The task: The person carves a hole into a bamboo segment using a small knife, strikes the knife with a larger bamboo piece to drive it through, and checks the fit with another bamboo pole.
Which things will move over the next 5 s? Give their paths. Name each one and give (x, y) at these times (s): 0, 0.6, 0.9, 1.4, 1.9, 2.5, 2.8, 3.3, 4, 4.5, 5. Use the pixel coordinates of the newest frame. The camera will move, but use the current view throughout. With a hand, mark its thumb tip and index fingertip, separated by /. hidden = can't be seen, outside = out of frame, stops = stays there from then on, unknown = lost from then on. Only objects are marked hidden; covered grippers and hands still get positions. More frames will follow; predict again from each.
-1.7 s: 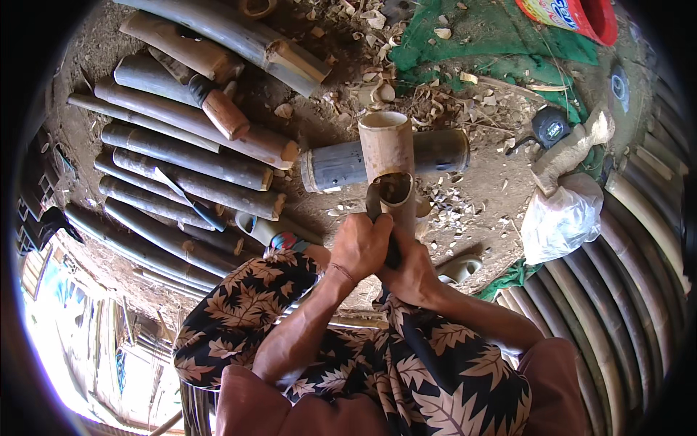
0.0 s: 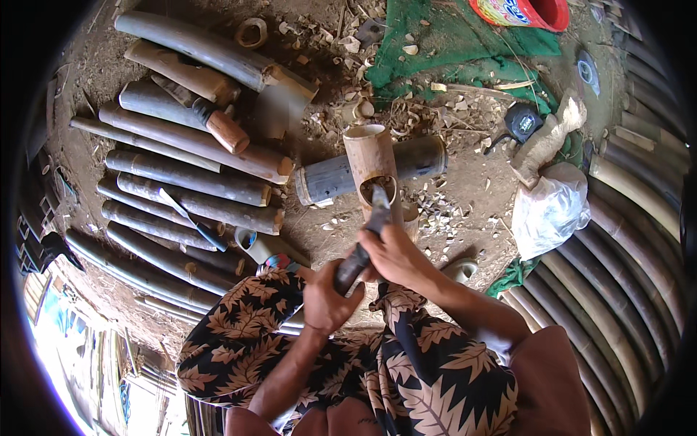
carving knife with dark wooden handle: (363, 249) (378, 205) (318, 228) (383, 252) (335, 253) (345, 254) (389, 250) (330, 235) (326, 218) (451, 237) (437, 210)
left hand: (358, 283)/(344, 261) (335, 213)/(329, 207) (302, 238)/(299, 223) (383, 284)/(374, 269) (307, 267)/(312, 252) (325, 276)/(321, 259) (385, 285)/(376, 257) (332, 254)/(317, 237) (297, 236)/(298, 223) (462, 292)/(450, 239) (413, 206)/(431, 210)
right hand: (358, 238)/(359, 240) (395, 192)/(371, 188) (367, 222)/(341, 218) (379, 231)/(376, 237) (364, 237)/(345, 238) (370, 235)/(355, 236) (382, 228)/(382, 235) (340, 222)/(333, 225) (363, 219)/(338, 215) (430, 250)/(431, 220) (440, 227)/(441, 211)

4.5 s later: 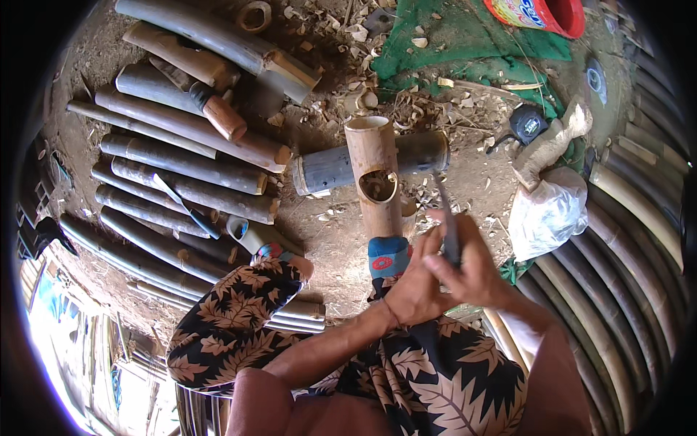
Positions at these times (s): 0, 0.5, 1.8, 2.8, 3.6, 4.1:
carving knife with dark wooden handle: (451, 238) (438, 208) (401, 119) (436, 191) (443, 233) (439, 230)
left hand: (458, 293)/(449, 238) (414, 203)/(432, 209) (367, 179)/(399, 184) (385, 183)/(409, 196) (418, 222)/(441, 228) (405, 210)/(423, 200)
right hand: (429, 250)/(432, 220) (440, 226)/(442, 210) (394, 171)/(400, 167) (427, 197)/(417, 186) (447, 246)/(432, 208) (436, 242)/(429, 219)

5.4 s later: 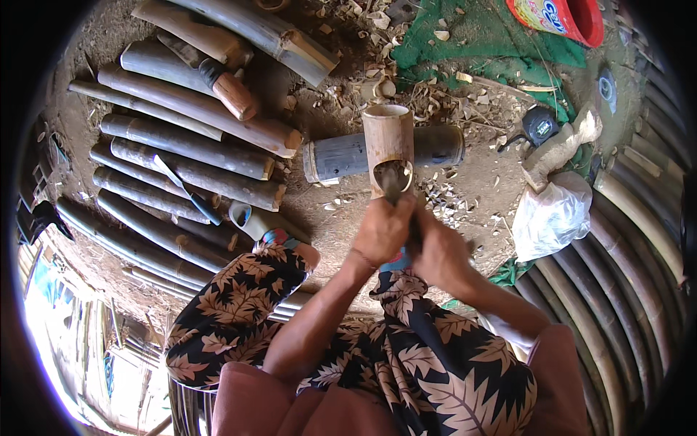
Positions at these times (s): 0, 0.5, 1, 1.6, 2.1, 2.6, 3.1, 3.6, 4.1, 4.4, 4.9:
carving knife with dark wooden handle: (405, 223) (450, 177) (439, 213) (343, 230) (404, 229) (354, 243) (357, 243) (404, 227) (370, 171) (361, 151) (377, 240)
left hand: (408, 200)/(408, 208) (396, 167)/(415, 168) (436, 278)/(426, 242) (320, 247)/(322, 232) (406, 269)/(395, 251) (328, 262)/(328, 245) (334, 265)/(331, 248) (409, 269)/(396, 241) (343, 178)/(330, 163) (355, 153)/(349, 149) (371, 269)/(364, 251)
right hand: (409, 233)/(413, 204) (428, 195)/(430, 185) (423, 213)/(429, 220) (369, 220)/(352, 220) (397, 210)/(394, 214) (379, 231)/(366, 228) (382, 223)/(368, 225) (397, 216)/(400, 221) (399, 178)/(375, 163) (415, 177)/(386, 160) (381, 239)/(377, 227)

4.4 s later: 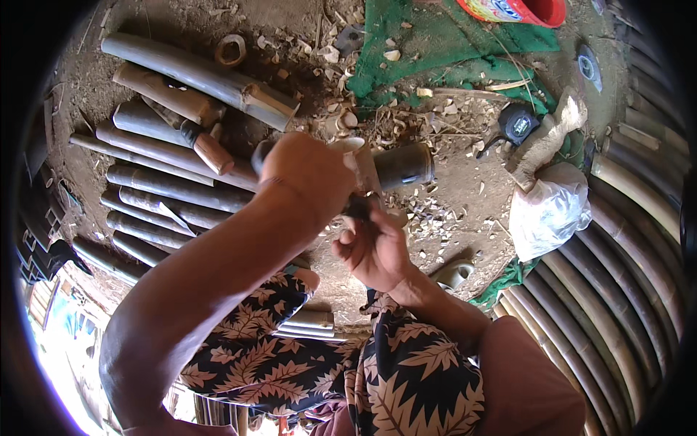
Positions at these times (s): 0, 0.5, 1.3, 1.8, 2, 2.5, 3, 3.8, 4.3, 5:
carving knife with dark wooden handle: (321, 187) (355, 262) (409, 237) (373, 247) (407, 221) (398, 155) (427, 262) (432, 200) (430, 201) (457, 211)
left hand: (314, 191)/(310, 188) (356, 288)/(350, 271) (396, 227)/(405, 244) (374, 238)/(372, 234) (396, 207)/(406, 222) (374, 222)/(413, 211) (434, 285)/(417, 258) (387, 209)/(356, 194) (390, 211)/(360, 194) (380, 220)/(366, 192)
right hand: (377, 202)/(347, 191) (355, 263)/(355, 250) (405, 252)/(401, 239) (374, 254)/(373, 235) (415, 215)/(404, 201) (384, 192)/(390, 185) (460, 249)/(457, 226) (410, 183)/(413, 181) (406, 185)/(410, 184) (433, 204)/(436, 202)

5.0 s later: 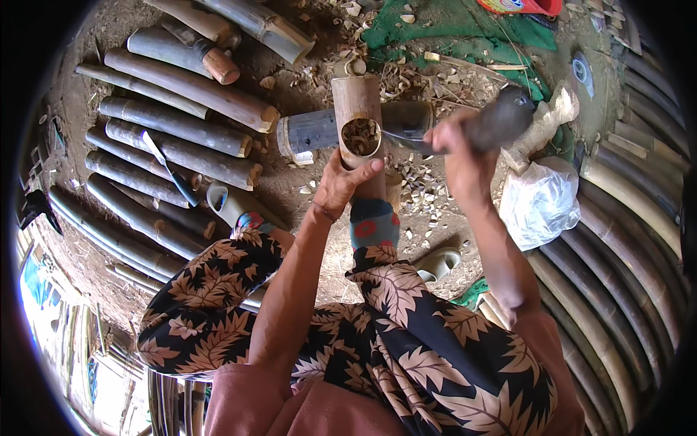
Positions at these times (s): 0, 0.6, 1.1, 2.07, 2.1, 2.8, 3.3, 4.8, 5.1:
carving knife with dark wooden handle: (468, 131) (404, 209) (391, 221) (381, 94) (377, 92) outside (338, 18) stops
long brownish bamboo pole: (194, 88) (194, 88) (194, 88) (194, 88) (194, 88) (194, 88) (166, 96) hidden hidden
left hand: (379, 163)/(363, 146) (390, 155)/(367, 148) (369, 171)/(362, 150) (382, 143)/(348, 148) (383, 139)/(350, 148) (299, 166)/(287, 165) (217, 126)/(230, 112) unknown
right hand: (441, 133)/(443, 134) (395, 230)/(393, 226) (386, 243)/(382, 237) (405, 90)/(410, 87) (401, 88)/(407, 84) (392, 6)/outside (420, 85)/(428, 48) (427, 236)/(442, 215) (433, 243)/(463, 210)

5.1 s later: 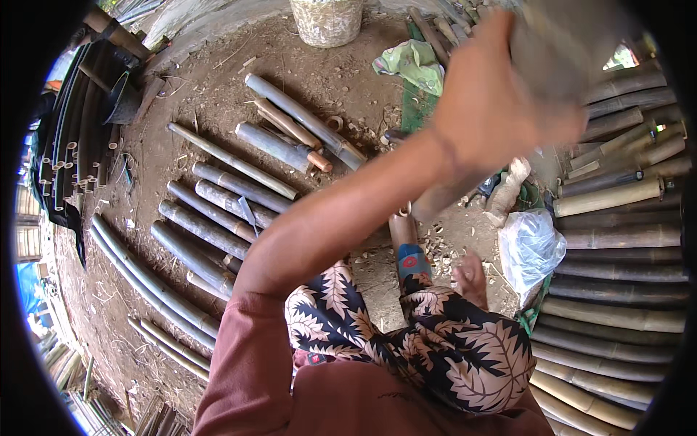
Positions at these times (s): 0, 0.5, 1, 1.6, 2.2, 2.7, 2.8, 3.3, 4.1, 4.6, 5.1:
tan bamboo segment with carved hole: (403, 227) (403, 227) (428, 235) (481, 253) (443, 251) (452, 219) (463, 222) (439, 228) (439, 212) (452, 197) (446, 203)
long brownish bamboo pole: (495, 125) (458, 159) (409, 94) (377, 137) (407, 135) (405, 105) (407, 86) stops
left hand: (568, 118)/(519, 44) (432, 156)/(427, 120) (409, 116)/(413, 65) (397, 150)/(388, 104) (414, 156)/(404, 110) (406, 133)/(399, 79) (386, 113)/(381, 69) (499, 8)/(451, 5) (442, 29)/(441, 23) (438, 36)/(444, 36) (447, 45)/(441, 42)
right hand: (456, 269)/(470, 249) (527, 225)/(553, 205) (426, 305)/(442, 285) (454, 364)/(496, 339) (423, 400)/(474, 365) (427, 374)/(482, 334) (431, 378)/(483, 330) (417, 373)/(467, 327) (430, 330)/(472, 283) (438, 328)/(476, 283) (435, 319)/(470, 277)

